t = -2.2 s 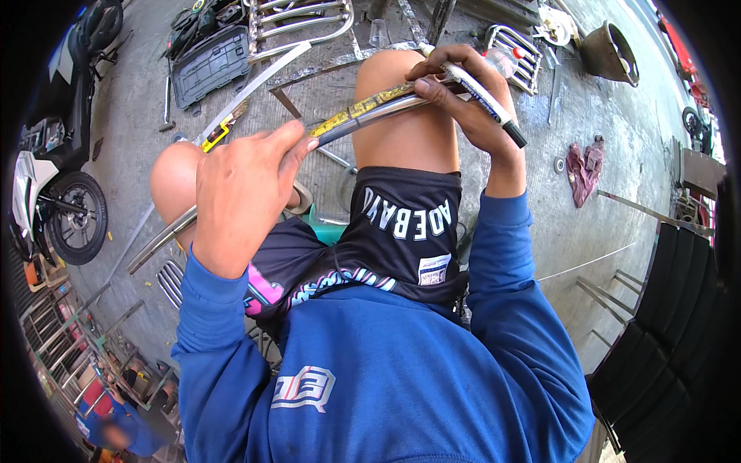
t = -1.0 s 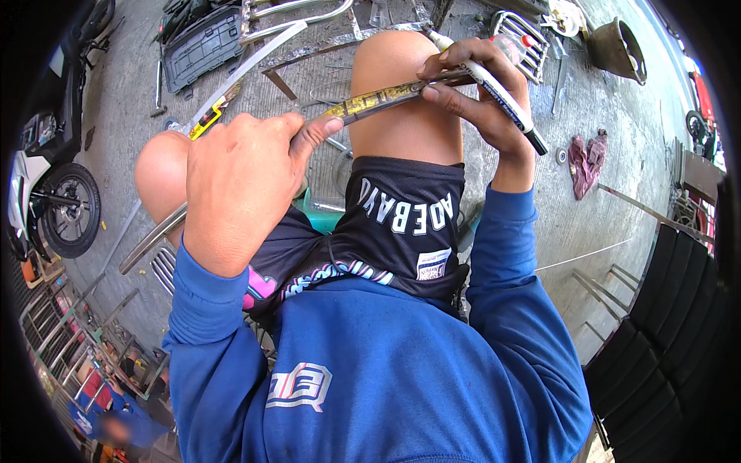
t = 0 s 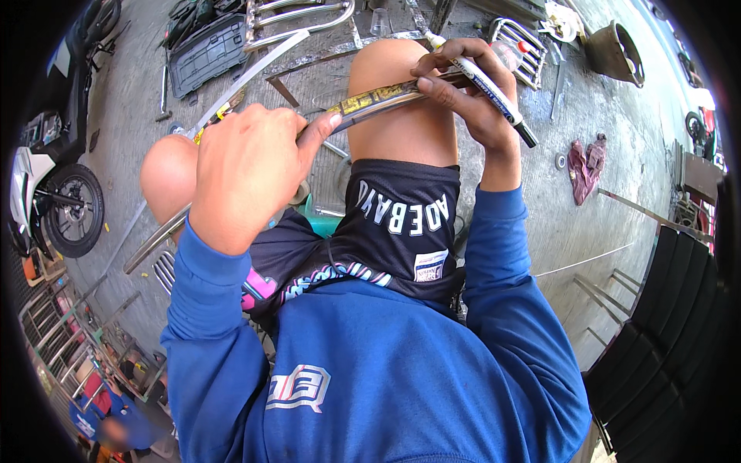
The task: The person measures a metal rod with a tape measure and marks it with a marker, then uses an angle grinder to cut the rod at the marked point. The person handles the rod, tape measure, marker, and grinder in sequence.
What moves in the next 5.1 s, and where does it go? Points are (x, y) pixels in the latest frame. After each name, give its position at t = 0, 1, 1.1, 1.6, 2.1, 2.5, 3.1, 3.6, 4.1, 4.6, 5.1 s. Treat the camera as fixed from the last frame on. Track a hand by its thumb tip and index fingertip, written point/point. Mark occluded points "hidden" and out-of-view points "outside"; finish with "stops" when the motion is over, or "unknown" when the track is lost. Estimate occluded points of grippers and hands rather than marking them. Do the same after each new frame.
long shiny steel rod: (303, 137) (304, 141) (305, 140) (316, 130) (322, 129) (319, 128) (318, 129) (313, 130) (315, 133) (333, 114) (316, 121)
blue tape measure with yellow blade: (361, 101) (365, 103) (366, 102) (367, 102) (360, 100) (356, 100) (360, 98) (360, 96) (362, 99) (404, 70) (411, 74)
white marker with black cap: (487, 88) (486, 89) (487, 89) (527, 113) (508, 105) (496, 104) (498, 101) (496, 101) (503, 106) (495, 90) (494, 92)
left hand: (332, 121)/(283, 150) (336, 123)/(285, 150) (336, 122)/(285, 149) (336, 120)/(283, 152) (326, 118)/(272, 149) (322, 117)/(272, 147) (327, 118)/(275, 149) (327, 117)/(273, 149) (332, 115)/(277, 147) (387, 77)/(309, 113) (397, 83)/(324, 107)
right hand: (422, 86)/(438, 55) (420, 85)/(435, 54) (420, 85)/(435, 55) (515, 84)/(487, 55) (458, 83)/(446, 83) (451, 83)/(441, 82) (450, 83)/(440, 81) (450, 84)/(439, 81) (466, 75)/(471, 54) (461, 73)/(467, 47) (457, 72)/(472, 47)

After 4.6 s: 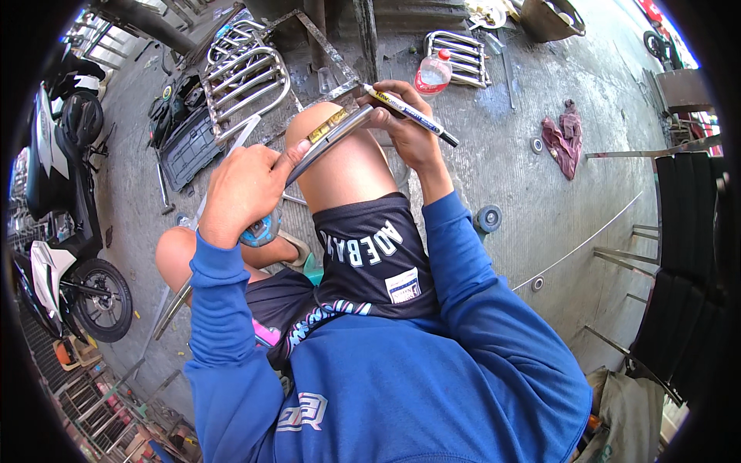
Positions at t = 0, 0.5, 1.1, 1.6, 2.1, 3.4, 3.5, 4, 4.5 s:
long shiny steel rod: (280, 185) (269, 195) (262, 200) (260, 200) (260, 203) (255, 208) stops
white marker with black cap: (409, 112) (409, 114) (410, 117) (413, 118) (442, 132) (393, 144) stops
left hand: (306, 144)/(266, 189) (316, 145)/(275, 181) (312, 154)/(281, 180) stops
right hand: (371, 112)/(373, 85) (369, 112)/(377, 83) (374, 113)/(384, 86) (374, 115)/(386, 86) (414, 110)/(395, 97) (346, 139)/(341, 134) (345, 140)/(340, 135) (342, 138)/(339, 135) (350, 137)/(345, 136)

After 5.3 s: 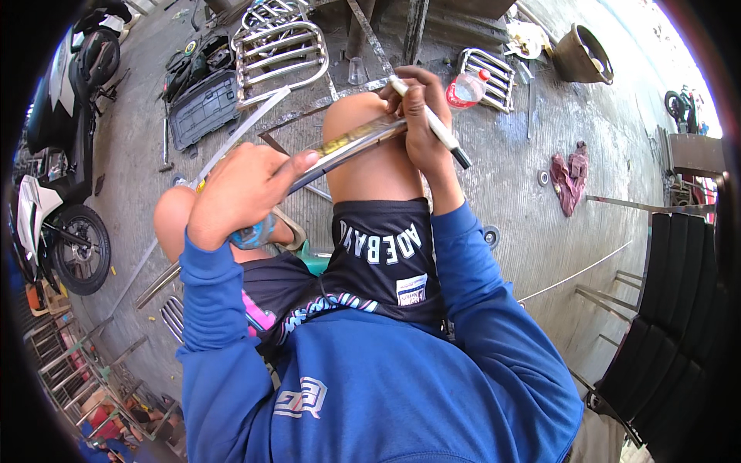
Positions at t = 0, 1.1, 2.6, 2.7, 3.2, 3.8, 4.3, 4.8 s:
long shiny steel rod: (289, 189) (272, 194) (276, 198) (275, 197) (250, 213) (242, 215) (235, 218) (253, 217)
blue tape measure with yellow blade: (338, 144) (328, 147) (326, 154) (325, 153) (323, 162) (224, 225) (176, 270) (147, 302)
white marker with black cap: (432, 120) (427, 106) (425, 108) (425, 107) (436, 109) (426, 116) (425, 132) (358, 170)
left hand: (318, 156)/(277, 193) (308, 166)/(268, 192) (301, 172)/(270, 203) (302, 172)/(271, 202) (315, 176)/(289, 191) (240, 221)/(229, 215) (255, 222)/(234, 209) (108, 283)/(125, 279)
right hand: (403, 88)/(392, 78) (371, 124)/(383, 103) (370, 126)/(380, 109) (369, 125)/(380, 108) (389, 99)/(397, 94) (395, 79)/(398, 86) (382, 96)/(375, 99) (308, 148)/(312, 132)

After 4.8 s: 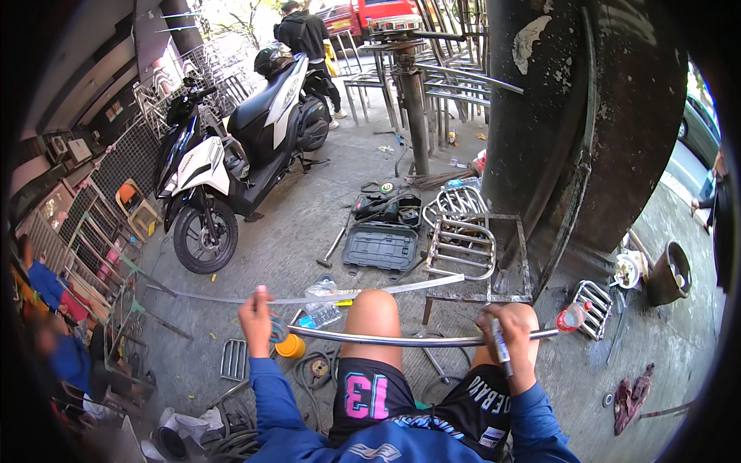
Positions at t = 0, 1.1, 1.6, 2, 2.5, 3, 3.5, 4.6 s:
long shiny steel rod: (424, 343) (459, 311) (489, 323) (478, 323) (473, 323) (474, 322) (476, 320) (483, 334)
white marker with black cap: (500, 345) (561, 306) (528, 326) (486, 322) (485, 325) (483, 328) (485, 323) (465, 335)
left hand: (261, 291)/(270, 302) (354, 290)/(349, 272) (408, 319)/(404, 302) (394, 328)/(394, 309) (393, 328)/(393, 307) (393, 326)/(392, 306) (394, 326)/(392, 307) (404, 340)/(410, 321)
right hand: (480, 321)/(486, 313) (537, 290)/(542, 292) (515, 309)/(504, 303) (458, 312)/(455, 312) (456, 315)/(454, 315) (456, 319)/(454, 318) (462, 307)/(458, 308) (440, 325)/(439, 326)

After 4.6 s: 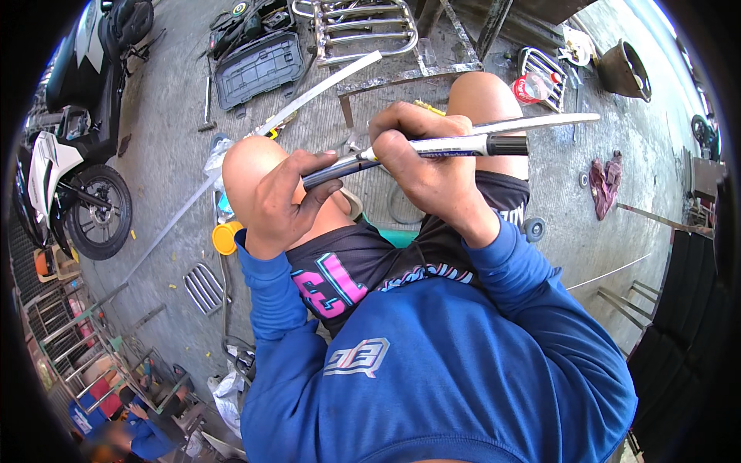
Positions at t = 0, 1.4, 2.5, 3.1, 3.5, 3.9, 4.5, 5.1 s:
long shiny steel rod: (459, 133) (426, 131) (369, 162) (381, 145) (351, 148) (361, 160) (379, 149) (377, 152)
white marker with black cap: (438, 147) (542, 93) (393, 177) (569, 105) (566, 105) (470, 126) (536, 133) (522, 123)
left hand: (337, 183)/(330, 152) (288, 177)/(278, 152) (241, 234)/(225, 212) (229, 214)/(226, 194) (174, 227)/(178, 203) (350, 177)/(335, 142) (339, 177)/(334, 148) (343, 175)/(339, 147)
right hand: (387, 142)/(383, 144) (523, 54)/(508, 48) (335, 168)/(327, 170) (561, 63)/(536, 42) (555, 63)/(544, 67) (440, 76)/(443, 67) (498, 121)/(485, 120) (479, 113)/(478, 115)

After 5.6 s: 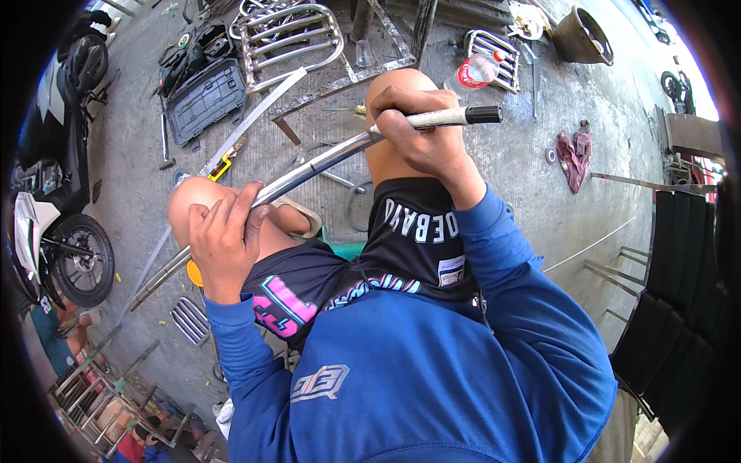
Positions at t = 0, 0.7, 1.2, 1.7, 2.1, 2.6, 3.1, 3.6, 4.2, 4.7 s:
long shiny steel rod: (296, 176) (288, 182) (283, 176) (254, 192) (268, 199) (257, 201) (237, 200) (240, 209) (283, 203) (301, 193)
white marker with black cap: (433, 119) (435, 130) (442, 111) (443, 106) (423, 120) (419, 141) (447, 103) (448, 115) (430, 151) (530, 134)
left hand: (264, 204)/(256, 182) (266, 206)/(255, 183) (297, 187)/(290, 155) (305, 181)/(298, 151) (294, 197)/(293, 163) (302, 194)/(294, 160) (303, 186)/(299, 175) (303, 192)/(300, 170) (288, 208)/(285, 189) (279, 210)/(282, 191)
right hand: (390, 116)/(387, 117) (397, 130)/(387, 134) (393, 100)/(376, 108) (404, 95)/(393, 105) (391, 113)/(386, 118) (386, 119)/(375, 109) (417, 84)/(405, 94) (421, 93)/(406, 103) (381, 148)/(375, 153) (524, 112)/(506, 109)

